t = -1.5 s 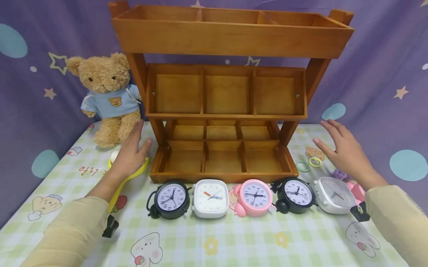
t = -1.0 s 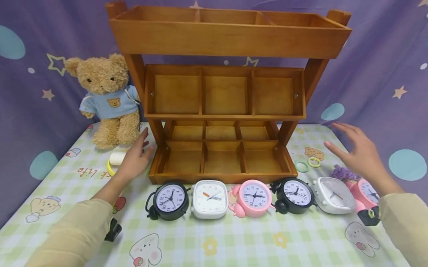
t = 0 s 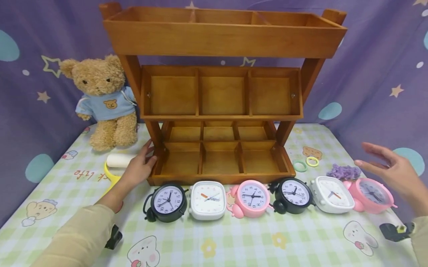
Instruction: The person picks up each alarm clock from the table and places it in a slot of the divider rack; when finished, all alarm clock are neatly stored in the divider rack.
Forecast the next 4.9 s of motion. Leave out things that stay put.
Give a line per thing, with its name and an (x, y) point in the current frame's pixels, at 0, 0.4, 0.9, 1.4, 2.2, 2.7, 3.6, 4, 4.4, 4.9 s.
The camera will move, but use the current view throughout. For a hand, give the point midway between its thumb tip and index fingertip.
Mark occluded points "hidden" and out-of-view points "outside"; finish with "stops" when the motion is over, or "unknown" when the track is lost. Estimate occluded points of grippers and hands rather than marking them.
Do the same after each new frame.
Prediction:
pink twin-bell alarm clock: (371, 195) (371, 195) (371, 195) (370, 193) (370, 193) (377, 194) (379, 184) (367, 174) (343, 163) (294, 154)
right hand: (355, 152) (360, 167) (359, 181) (357, 187) (358, 190) (364, 189) (366, 178) (356, 166) (336, 158) (291, 150)

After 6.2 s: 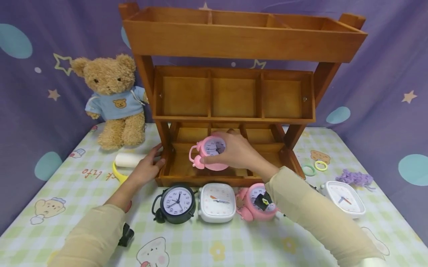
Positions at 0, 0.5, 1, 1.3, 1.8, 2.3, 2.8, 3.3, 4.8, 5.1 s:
pink twin-bell alarm clock: (213, 152) (193, 151) (190, 153) (189, 156) (188, 158) stops
right hand: (201, 148) (183, 147) (179, 152) (178, 154) (178, 156) (178, 159) (177, 156) (179, 152) (206, 156) (218, 154)

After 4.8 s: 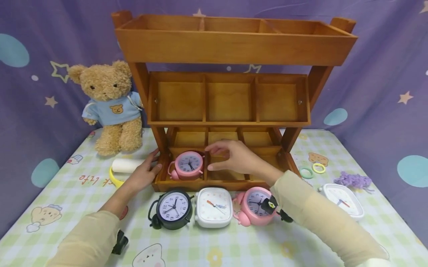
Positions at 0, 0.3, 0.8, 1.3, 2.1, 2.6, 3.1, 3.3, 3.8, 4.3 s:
white square alarm clock: (344, 201) (344, 201) (344, 201) (344, 201) (344, 201) (344, 201) (344, 202) (344, 201) (345, 200) (347, 193)
right hand: (202, 160) (214, 158) (241, 155) (274, 159) (328, 179) (335, 196) (332, 196) (332, 197) (333, 194) (335, 186)

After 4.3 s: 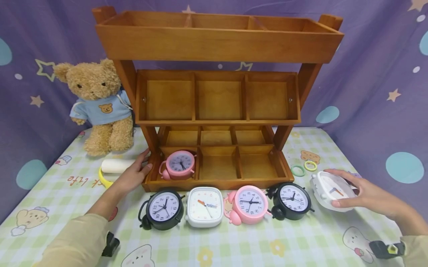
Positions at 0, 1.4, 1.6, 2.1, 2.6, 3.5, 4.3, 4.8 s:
white square alarm clock: (334, 191) (263, 161) (253, 158) (234, 154) (220, 155) (215, 161) stops
right hand: (325, 184) (259, 158) (249, 156) (229, 151) (213, 154) (206, 159) (206, 164) (205, 160)

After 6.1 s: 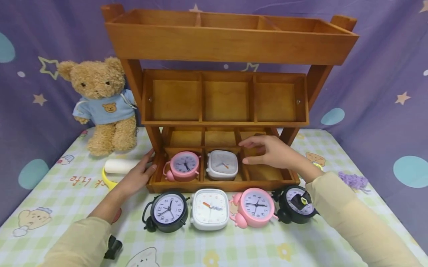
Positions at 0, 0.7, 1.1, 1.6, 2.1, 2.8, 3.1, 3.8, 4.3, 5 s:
black twin-bell alarm clock: (298, 203) (298, 203) (298, 203) (298, 203) (302, 203) (302, 202) (302, 202) (308, 206) (312, 194) (294, 166)
right hand: (237, 154) (274, 162) (292, 173) (301, 192) (297, 202) (293, 202) (293, 202) (300, 204) (304, 194) (288, 165)

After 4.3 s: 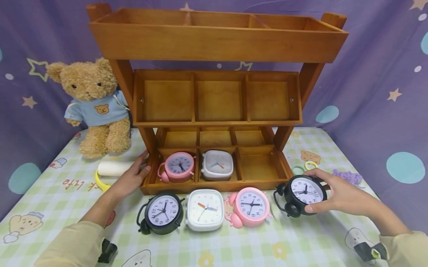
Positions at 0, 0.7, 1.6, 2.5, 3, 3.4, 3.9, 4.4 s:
black twin-bell alarm clock: (305, 193) (288, 165) (263, 159) (260, 161) stops
right hand: (299, 192) (282, 164) (257, 157) (255, 159) (255, 161) (256, 158) (258, 171) (258, 191)

